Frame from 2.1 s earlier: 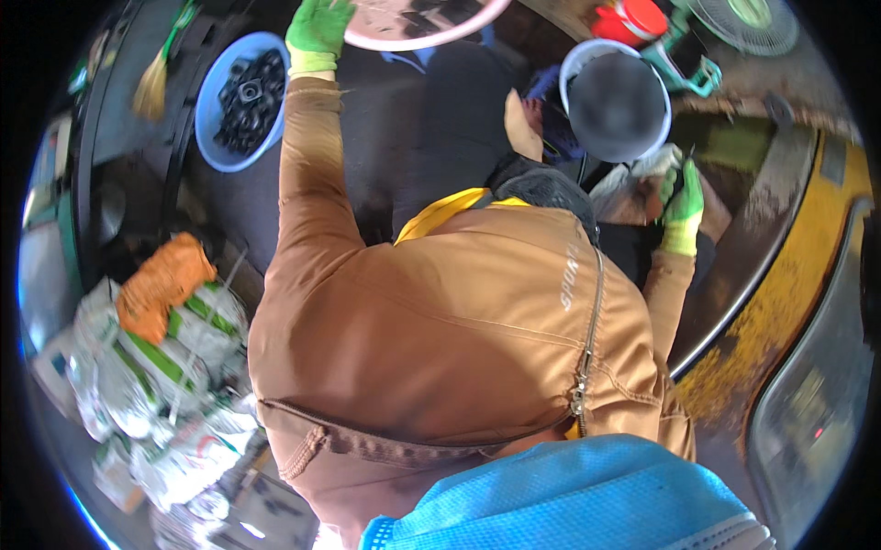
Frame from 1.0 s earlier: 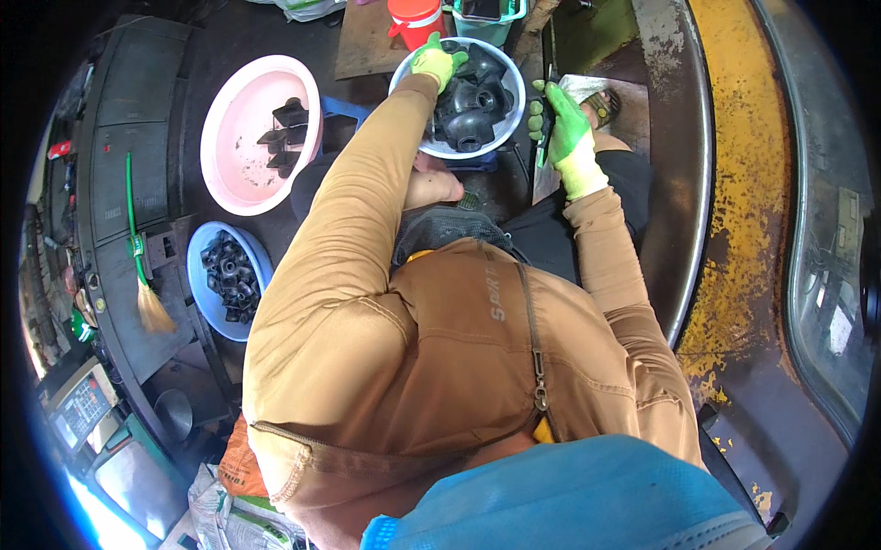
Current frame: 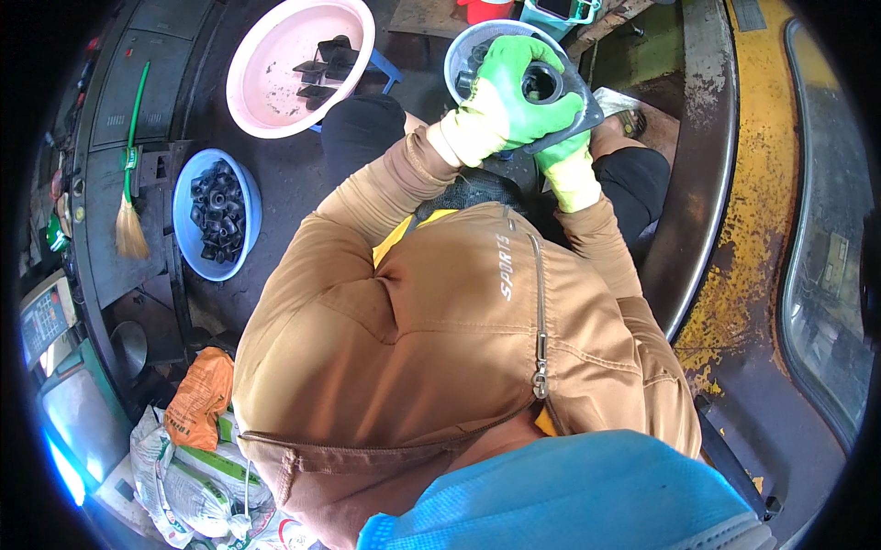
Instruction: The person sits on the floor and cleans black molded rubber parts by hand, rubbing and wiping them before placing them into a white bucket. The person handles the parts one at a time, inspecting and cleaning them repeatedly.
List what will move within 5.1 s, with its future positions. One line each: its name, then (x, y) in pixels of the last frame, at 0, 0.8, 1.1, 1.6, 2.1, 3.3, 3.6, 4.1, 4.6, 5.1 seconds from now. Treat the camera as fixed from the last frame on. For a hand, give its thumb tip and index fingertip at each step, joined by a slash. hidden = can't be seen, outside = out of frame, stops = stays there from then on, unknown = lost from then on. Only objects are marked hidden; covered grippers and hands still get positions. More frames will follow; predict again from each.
black molded horn-shaped part: (551, 99) (566, 98) (568, 110) (553, 139) (546, 120) (543, 164) (565, 95) (564, 114) (536, 166) (368, 27)
left hand: (567, 104)/(556, 70) (578, 129)/(583, 78) (581, 135)/(582, 86) (560, 162)/(586, 122) (539, 150)/(587, 107) (533, 193)/(571, 172) (568, 133)/(587, 73) (573, 144)/(587, 90) (530, 185)/(572, 156) (338, 32)/(362, 25)
right hand: (519, 103)/(527, 73) (533, 117)/(551, 83) (532, 123)/(562, 82) (536, 159)/(537, 111) (525, 139)/(528, 93) (524, 164)/(515, 126) (538, 127)/(540, 91) (529, 127)/(550, 79) (529, 151)/(502, 142) (536, 91)/(540, 82)

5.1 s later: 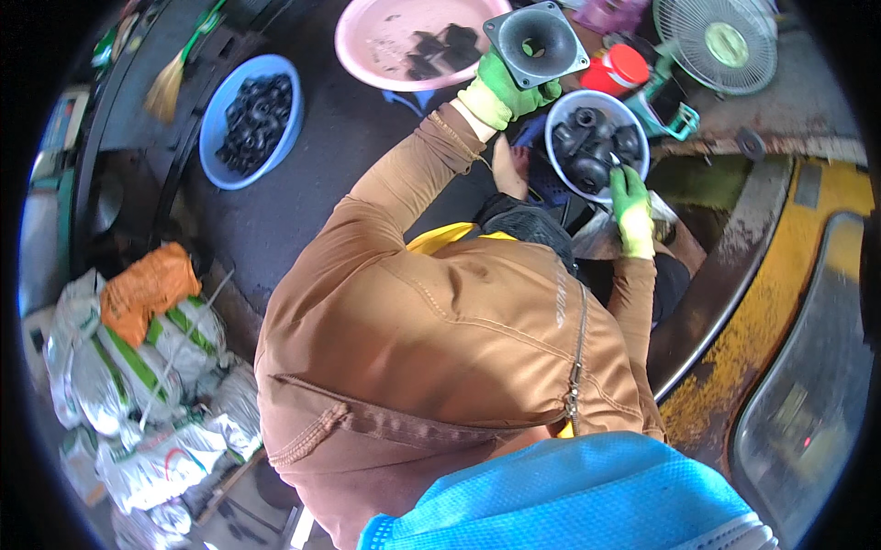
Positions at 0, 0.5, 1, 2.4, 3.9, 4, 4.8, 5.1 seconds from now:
black molded horn-shaped part: (535, 45) (335, 144) hidden hidden hidden hidden hidden hidden
black molded horn-shaped part: hidden hidden hidden (639, 181) (631, 208) (642, 199) (627, 200) (627, 199)
small black trimming knife: (617, 165) (637, 215) (655, 216) hidden hidden hidden hidden hidden
left hand: (509, 32)/(532, 40) (344, 151)/(328, 145) (359, 34)/(373, 23) (648, 200)/(654, 162) (628, 219)/(664, 201) (634, 210)/(670, 186) (634, 222)/(653, 201) (631, 221)/(652, 206)
right hand: (617, 173)/(621, 167) (636, 219)/(634, 207) (655, 214)/(648, 208) (612, 193)/(626, 177) (594, 212)/(613, 178) (599, 203)/(618, 171) (594, 214)/(612, 179) (612, 200)/(618, 172)

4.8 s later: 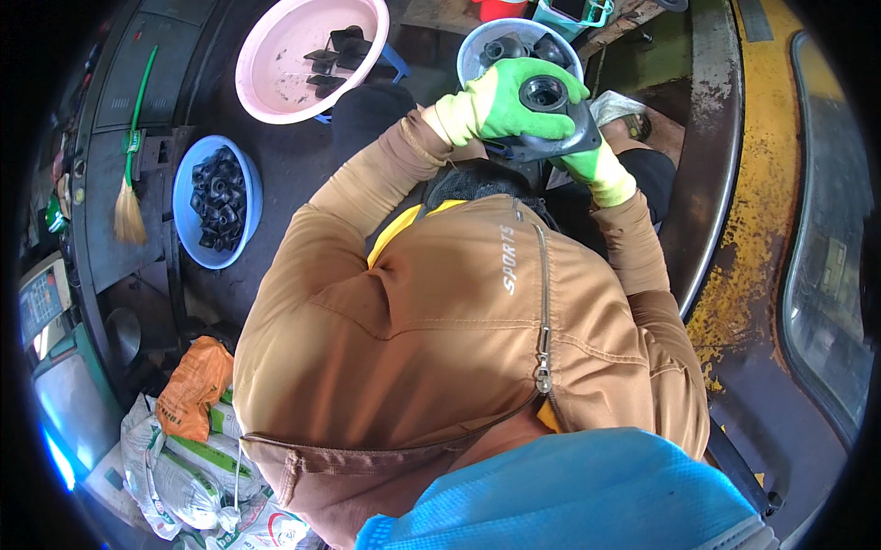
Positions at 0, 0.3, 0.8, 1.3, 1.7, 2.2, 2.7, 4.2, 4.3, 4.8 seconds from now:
black molded horn-shaped part: (546, 111) (545, 111) (562, 102) (551, 113) (569, 94) (557, 120) (569, 95) (409, 1) (340, 35) (225, 214)
small black trimming knife: hidden hidden hidden hidden hidden hidden hidden (562, 73) (554, 66) (586, 80)
left hand: (564, 131)/(577, 99) (560, 132)/(578, 104) (577, 117)/(581, 82) (548, 139)/(592, 116) (586, 116)/(589, 74) (563, 142)/(587, 112) (549, 128)/(599, 80) (418, 8)/(433, 0) (334, 47)/(341, 37) (250, 198)/(241, 202)
right hand: (523, 142)/(526, 98) (535, 119)/(531, 88) (523, 124)/(535, 82) (546, 121)/(536, 84) (534, 96)/(560, 63) (538, 141)/(532, 101) (526, 121)/(535, 77) (560, 58)/(557, 56) (560, 82)/(560, 68) (588, 96)/(586, 98)

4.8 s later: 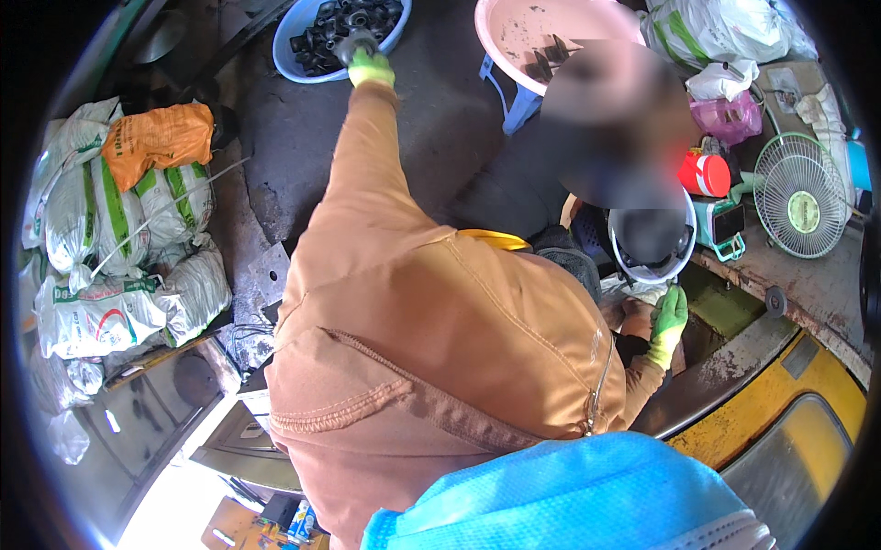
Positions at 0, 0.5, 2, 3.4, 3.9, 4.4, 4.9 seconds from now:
black molded horn-shaped part: hidden hidden (693, 301) (693, 304) (676, 312) (692, 295) (691, 304)
small black trimming knife: (682, 282) (687, 312) hidden hidden hidden hidden hidden
left hand: (390, 62)/(378, 56) (640, 138)/(654, 133) (687, 326)/(712, 291) (685, 319)/(713, 307) (663, 325)/(687, 324) (678, 306)/(713, 296) (680, 322)/(711, 309)
right hand: (671, 290)/(668, 288) (699, 309)/(694, 296) (668, 274)/(694, 272) (672, 277)/(697, 276) (633, 298)/(658, 278) (664, 284)/(680, 266) (661, 280)/(687, 275)

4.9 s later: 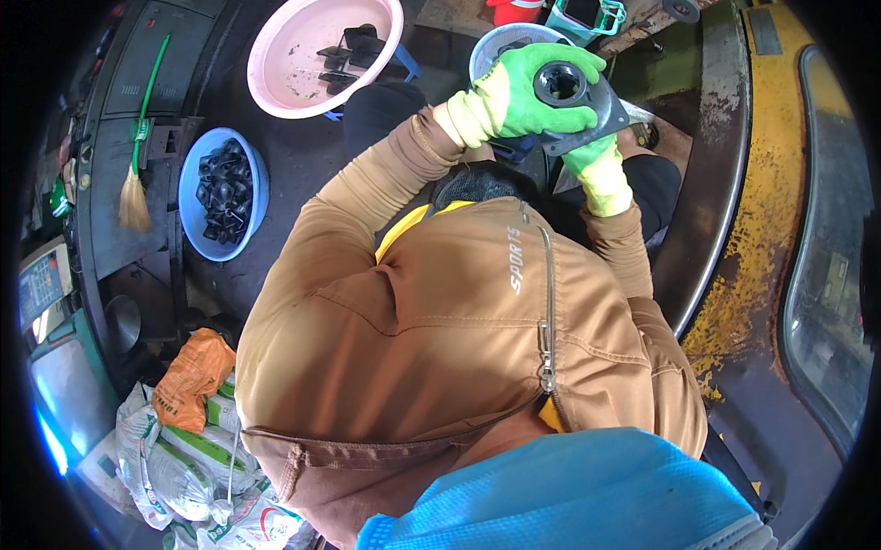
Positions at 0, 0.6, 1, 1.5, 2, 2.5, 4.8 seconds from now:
black molded horn-shaped part: (573, 100) (564, 113) (552, 151) (575, 96) (554, 158) (586, 92) hidden
left hand: (584, 125)/(596, 80) (576, 135)/(596, 98) (552, 176)/(594, 153) (594, 119)/(594, 70) (552, 184)/(596, 154) (595, 120)/(604, 69) (345, 68)/(345, 43)
right hand: (538, 112)/(554, 82) (537, 134)/(546, 89) (542, 168)/(536, 115) (537, 107)/(559, 68) (533, 183)/(527, 119) (550, 97)/(574, 60) (571, 101)/(559, 92)

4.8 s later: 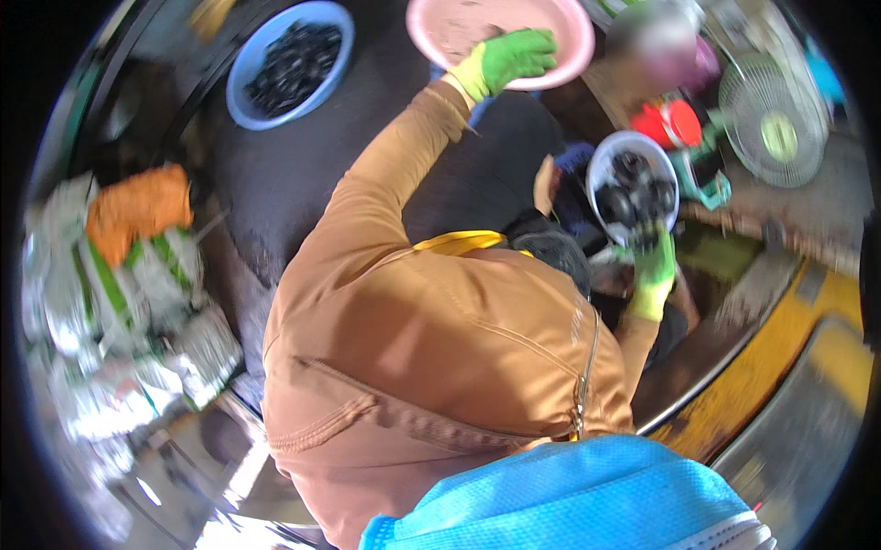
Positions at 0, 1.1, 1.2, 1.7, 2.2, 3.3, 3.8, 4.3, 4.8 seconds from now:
small black trimming knife: (647, 235) (604, 179) (602, 175) (591, 169) (589, 171) (589, 174) stops
yellow sliding machine door with window: (764, 406) (714, 450) (712, 457) (787, 416) (816, 353) (788, 371) stops
left hand: (531, 69)/(549, 51) (601, 196)/(593, 196) (600, 193)/(591, 193) (591, 187)/(588, 186) (583, 192)/(585, 188) stops
right hand: (654, 235)/(651, 222) outside outside (751, 469)/(753, 477) (786, 351)/(791, 380) (650, 258)/(653, 251) stops

